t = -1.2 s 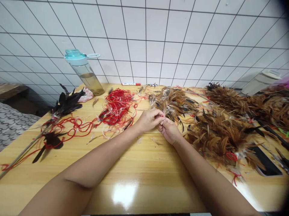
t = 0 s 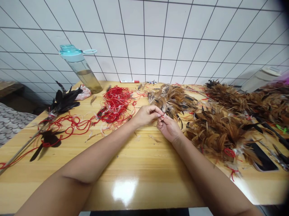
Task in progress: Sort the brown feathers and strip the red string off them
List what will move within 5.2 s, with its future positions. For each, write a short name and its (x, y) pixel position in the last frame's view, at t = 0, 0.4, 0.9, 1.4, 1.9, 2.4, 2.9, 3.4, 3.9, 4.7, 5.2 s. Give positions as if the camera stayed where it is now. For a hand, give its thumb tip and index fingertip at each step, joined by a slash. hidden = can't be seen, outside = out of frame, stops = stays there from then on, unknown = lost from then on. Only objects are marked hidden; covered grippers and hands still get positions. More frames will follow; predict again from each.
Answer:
left hand: (162, 116)/(163, 114) (161, 116)/(162, 114) (159, 112)/(163, 111) (159, 112)/(161, 112) (159, 112)/(161, 112) (156, 112)/(158, 112) (158, 115)/(160, 116) (159, 115)/(160, 116) (155, 115)/(156, 116) (157, 114)/(156, 114) (157, 114)/(156, 114)
right hand: (160, 114)/(163, 117) (160, 113)/(162, 116) (160, 113)/(161, 119) (161, 112)/(161, 119) (160, 112)/(159, 117) (163, 113)/(165, 115) (159, 117)/(160, 116) (161, 116)/(162, 117) (164, 114)/(164, 117) (157, 121)/(158, 120) (161, 117)/(159, 118)

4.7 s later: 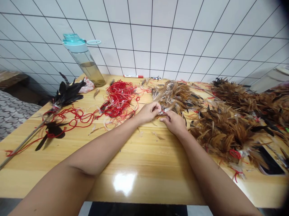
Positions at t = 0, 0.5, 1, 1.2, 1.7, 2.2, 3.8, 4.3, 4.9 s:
bunch of brown feathers: (173, 106) (174, 106) (173, 107) (173, 107) (174, 107) (172, 104) (211, 139) (216, 142) hidden
left hand: (161, 111)/(160, 111) (161, 110)/(160, 111) (159, 111)/(159, 112) (159, 110)/(159, 111) (165, 113)/(161, 114) (165, 111)/(160, 106) (220, 152)/(211, 146) (206, 140)/(211, 132) (177, 111)/(179, 112)
right hand: (161, 118)/(162, 117) (165, 114)/(163, 115) (167, 117)/(165, 119) (167, 118)/(165, 120) (166, 116)/(166, 118) (164, 114)/(163, 113) unknown

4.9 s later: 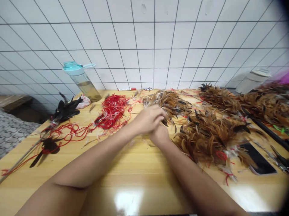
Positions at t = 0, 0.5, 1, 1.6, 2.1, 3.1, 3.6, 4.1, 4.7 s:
left hand: (161, 117)/(164, 118) (142, 116)/(138, 118) (141, 112)/(141, 112) (153, 119)/(152, 118) (146, 114)/(143, 114) (139, 118)/(139, 120) (150, 114)/(149, 111) (153, 117)/(151, 114) (154, 118)/(152, 115)
right hand: (150, 124)/(148, 124) (159, 119)/(159, 118) (154, 121)/(154, 121) (151, 121)/(151, 122) (153, 119)/(152, 122) stops

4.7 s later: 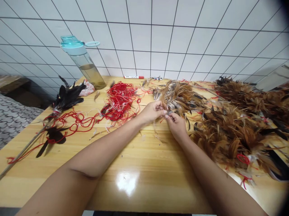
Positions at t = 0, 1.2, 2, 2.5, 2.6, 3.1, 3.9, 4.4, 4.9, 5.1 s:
left hand: (169, 113)/(166, 109) (152, 127)/(157, 127) (166, 107)/(164, 107) (167, 112)/(164, 111) (167, 113)/(165, 112) (155, 107)/(156, 106) (154, 109)/(154, 111) (153, 116)/(153, 116) (164, 109)/(160, 108) (166, 113)/(162, 112)

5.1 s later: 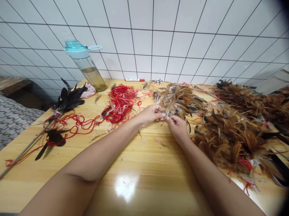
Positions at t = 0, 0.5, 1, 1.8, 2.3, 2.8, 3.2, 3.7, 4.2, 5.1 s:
left hand: (167, 115)/(163, 115) (159, 111)/(158, 111) (155, 119)/(154, 120) (165, 114)/(164, 115) (164, 118)/(164, 116) (163, 112)/(161, 110) (168, 111)/(166, 112) (167, 113)/(166, 112) (159, 108)/(159, 107) (159, 116)/(163, 117)

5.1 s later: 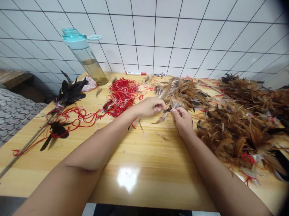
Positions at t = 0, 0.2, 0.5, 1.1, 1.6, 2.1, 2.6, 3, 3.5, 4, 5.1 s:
small bunch of brown feathers: (177, 102) (178, 102) (178, 102) (177, 103) (176, 104) (176, 105) (175, 103) (176, 103) (178, 102) (176, 102) (185, 99)
dark-tipped feather: (168, 110) (168, 110) (168, 110) (168, 110) (168, 110) (168, 110) (168, 110) (168, 110) (164, 111) (161, 101) hidden
left hand: (161, 110)/(165, 111) (166, 116)/(170, 117) (163, 111)/(163, 113) (171, 110)/(167, 110) (170, 110)/(167, 109) (169, 112)/(167, 112) (170, 110)/(166, 112) (163, 107)/(164, 106) (159, 108)/(160, 109) (167, 107)/(165, 106) (158, 108)/(161, 108)
right hand: (172, 109)/(171, 113) (173, 109)/(172, 113) (173, 109)/(171, 112) (171, 110)/(172, 116) (168, 112)/(169, 116) (168, 114)/(168, 119) (168, 113)/(166, 114) (171, 110)/(172, 116) (174, 109)/(173, 112) (172, 110)/(173, 115) (178, 106)/(178, 110)

